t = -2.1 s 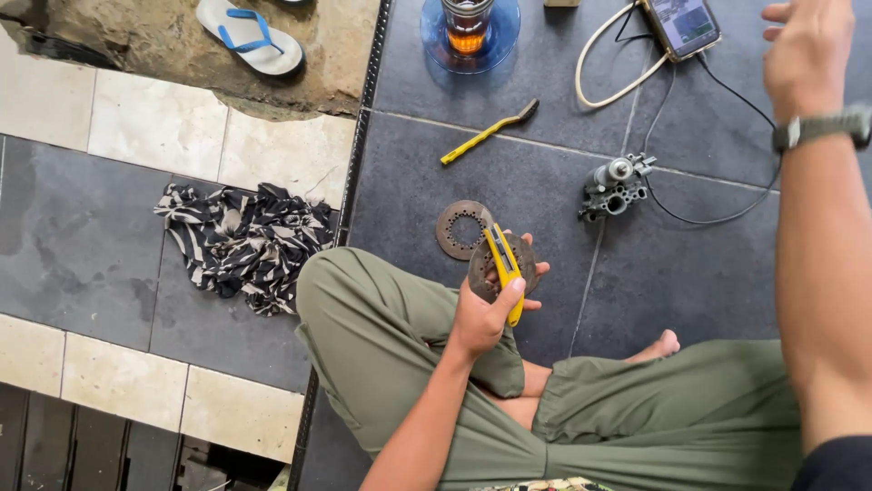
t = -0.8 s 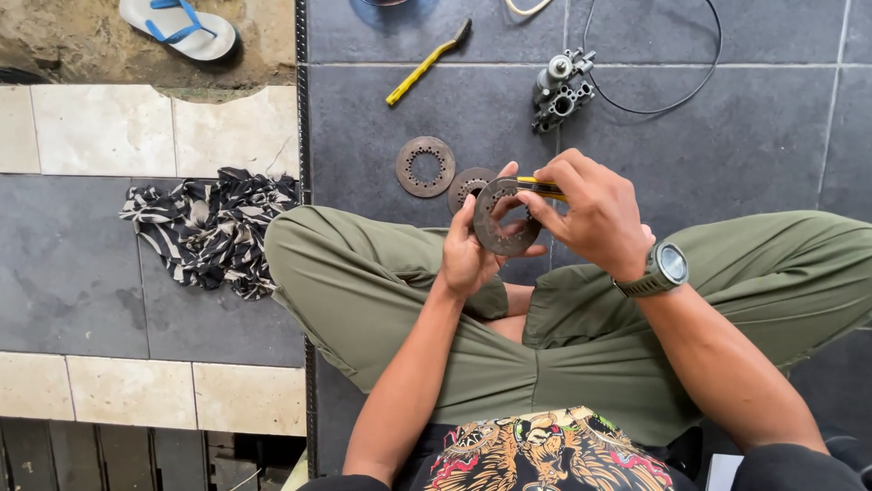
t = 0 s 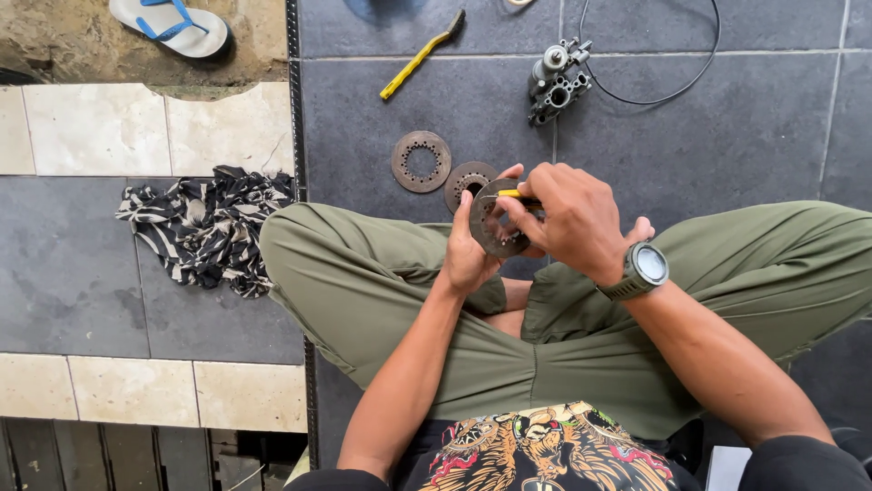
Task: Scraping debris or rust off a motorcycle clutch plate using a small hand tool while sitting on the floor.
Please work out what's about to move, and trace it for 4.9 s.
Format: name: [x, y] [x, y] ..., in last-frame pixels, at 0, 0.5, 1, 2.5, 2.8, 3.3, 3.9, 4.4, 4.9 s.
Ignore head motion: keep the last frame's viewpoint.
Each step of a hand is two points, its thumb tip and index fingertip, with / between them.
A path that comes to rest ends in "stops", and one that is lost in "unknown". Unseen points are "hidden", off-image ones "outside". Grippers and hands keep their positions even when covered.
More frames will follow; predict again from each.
left hand: [463, 191]/[515, 167] [466, 192]/[517, 169] [466, 191]/[519, 172] [472, 191]/[523, 190] [475, 191]/[526, 197] [474, 192]/[523, 204] [472, 190]/[521, 210] [466, 189]/[511, 220] [468, 183]/[518, 209]

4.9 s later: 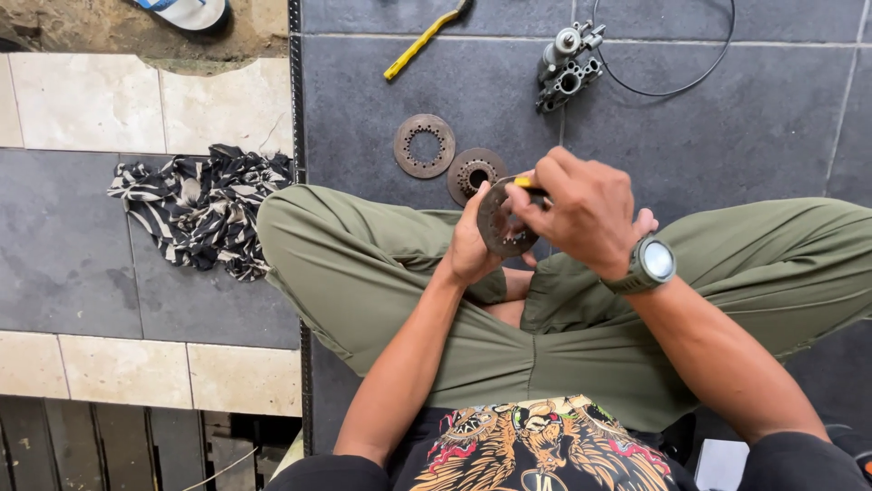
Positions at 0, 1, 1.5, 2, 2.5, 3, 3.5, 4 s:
dark metal clutch plate: [510, 215] [513, 218] [512, 217] [504, 213] [492, 197] [500, 196] [504, 200] [504, 207]
yellow utility knife: [531, 185] [541, 182] [603, 147] [595, 138] [586, 165] [527, 198] [511, 197] [510, 196]
left hand: [477, 172]/[527, 200] [482, 176]/[535, 188] [467, 175]/[538, 169] [457, 176]/[523, 159] [452, 170]/[496, 148] [467, 171]/[504, 149] [474, 176]/[514, 154] [477, 180]/[517, 160]
right hand: [516, 187]/[542, 191] [524, 179]/[549, 178] [582, 127]/[590, 133] [585, 134]/[595, 125] [568, 156]/[580, 148] [512, 200]/[513, 184] [505, 204]/[519, 209] [505, 200]/[522, 209]

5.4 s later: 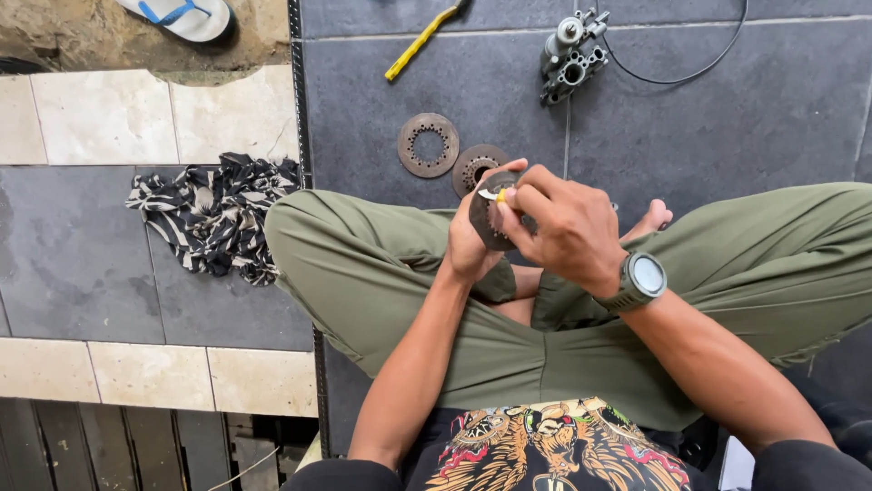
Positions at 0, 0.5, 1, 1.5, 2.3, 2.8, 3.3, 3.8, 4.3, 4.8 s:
yellow utility knife: [507, 198] [522, 183] [507, 205] [504, 195] [507, 192] [507, 196] [506, 195] stops
left hand: [509, 199]/[520, 160] [486, 180]/[523, 160] [485, 178]/[517, 151] [495, 189]/[518, 155] [505, 199]/[515, 155] [515, 208]/[514, 163] [514, 213]/[513, 163] stops
right hand: [503, 201]/[523, 215] [521, 187]/[537, 196] [505, 202]/[517, 208] [502, 198]/[518, 205] [503, 198]/[522, 209] [504, 200]/[524, 214] stops

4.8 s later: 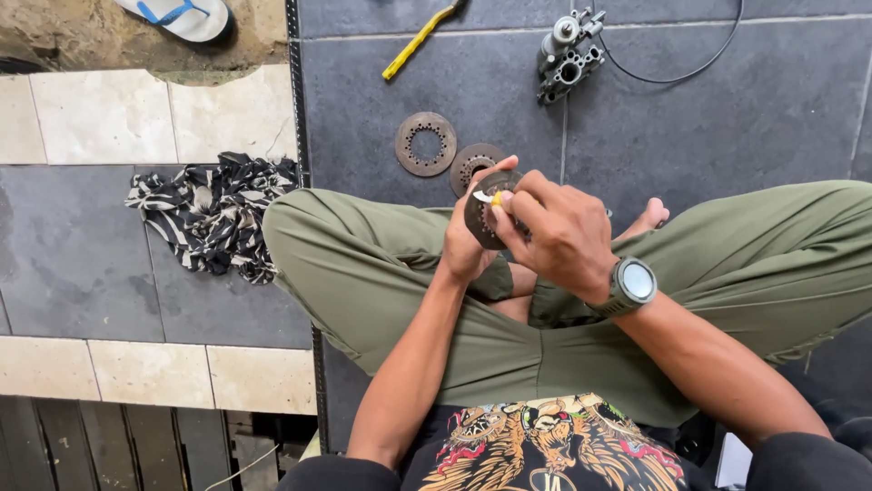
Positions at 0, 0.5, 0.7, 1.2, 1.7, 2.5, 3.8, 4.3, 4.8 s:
left hand: [511, 216]/[513, 167] [507, 211]/[509, 156] [506, 210]/[511, 166] [491, 201]/[509, 166] [501, 209]/[510, 166] [502, 206]/[504, 150] stops

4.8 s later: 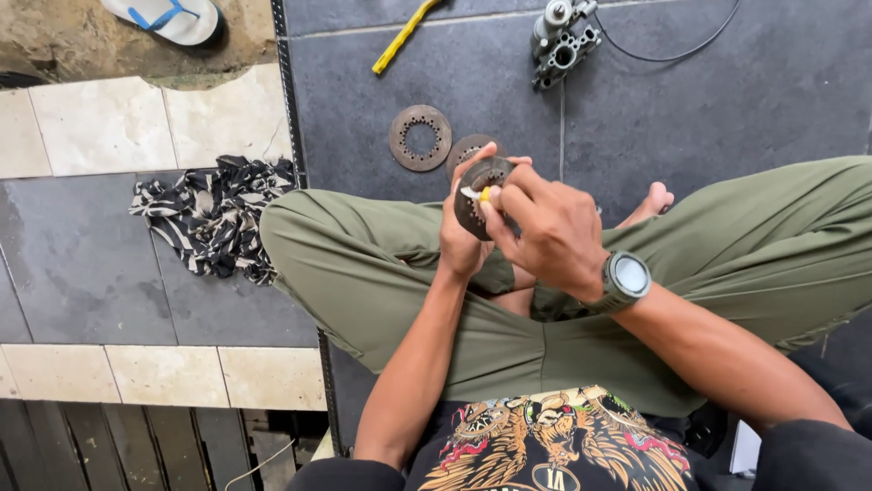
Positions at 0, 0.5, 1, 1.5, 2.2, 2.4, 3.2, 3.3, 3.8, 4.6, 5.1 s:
dark metal clutch plate: [488, 198] [490, 201] [492, 202] [495, 208] [503, 205] [513, 207] [523, 191] [528, 187] [532, 179] stops
yellow utility knife: [488, 196] [490, 197] [488, 201] [570, 161] [568, 191] [579, 185] [591, 167] [593, 156] [596, 142] stops
left hand: [495, 200]/[491, 147] [491, 203]/[497, 154] [497, 206]/[507, 165] [458, 179]/[499, 155] [427, 185]/[501, 139] [430, 189]/[498, 142] [487, 180]/[503, 157] [484, 180]/[508, 168] [500, 185]/[515, 168] stops
right hand: [484, 199]/[506, 212] [488, 198]/[510, 212] [487, 201]/[513, 222] [552, 151]/[562, 154] [543, 182]/[549, 186] [550, 178]/[554, 181] [559, 162]/[561, 164] [561, 157]/[563, 158] [565, 145]/[564, 145] stops

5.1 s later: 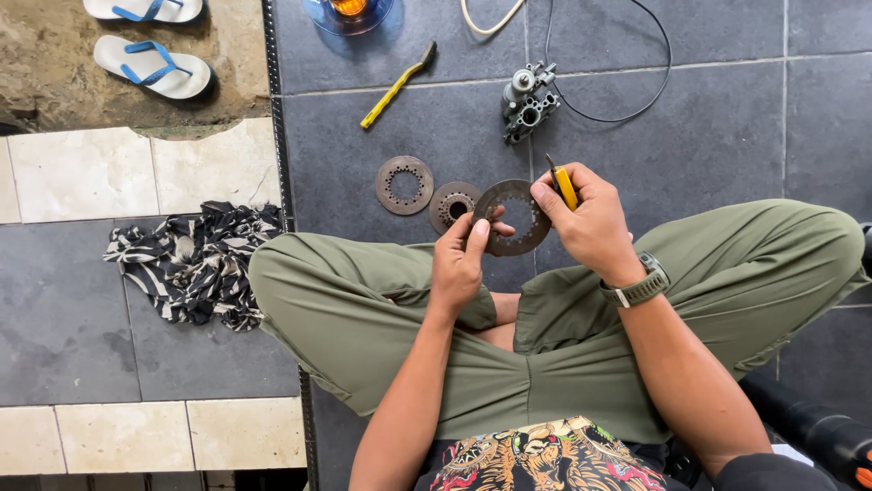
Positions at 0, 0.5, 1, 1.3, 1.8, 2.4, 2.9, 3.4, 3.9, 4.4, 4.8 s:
dark metal clutch plate: [512, 217] [513, 218] [511, 221] [511, 220] [503, 213] [499, 198] [499, 198] [495, 199] [495, 199] [493, 196] [487, 189]
yellow utility knife: [564, 190] [566, 189] [564, 191] [562, 191] [535, 207] [511, 218] [495, 220] stops
left hand: [483, 221]/[500, 208] [486, 228]/[500, 210] [482, 224]/[501, 211] [488, 228]/[499, 209] [486, 226]/[496, 203] [479, 223]/[481, 199] [481, 224]/[484, 204] [481, 221]/[487, 206] [482, 220]/[488, 206] [480, 217]/[488, 204] [482, 216]/[484, 199]
right hand: [540, 187]/[540, 188] [540, 189]/[542, 191] [540, 190]/[539, 191] [538, 190]/[539, 190] [524, 202]/[522, 173] [495, 221]/[500, 204] [494, 223]/[500, 222] [491, 222]/[498, 222] [490, 219]/[496, 219] [490, 219]/[490, 210] [490, 219]/[485, 211]

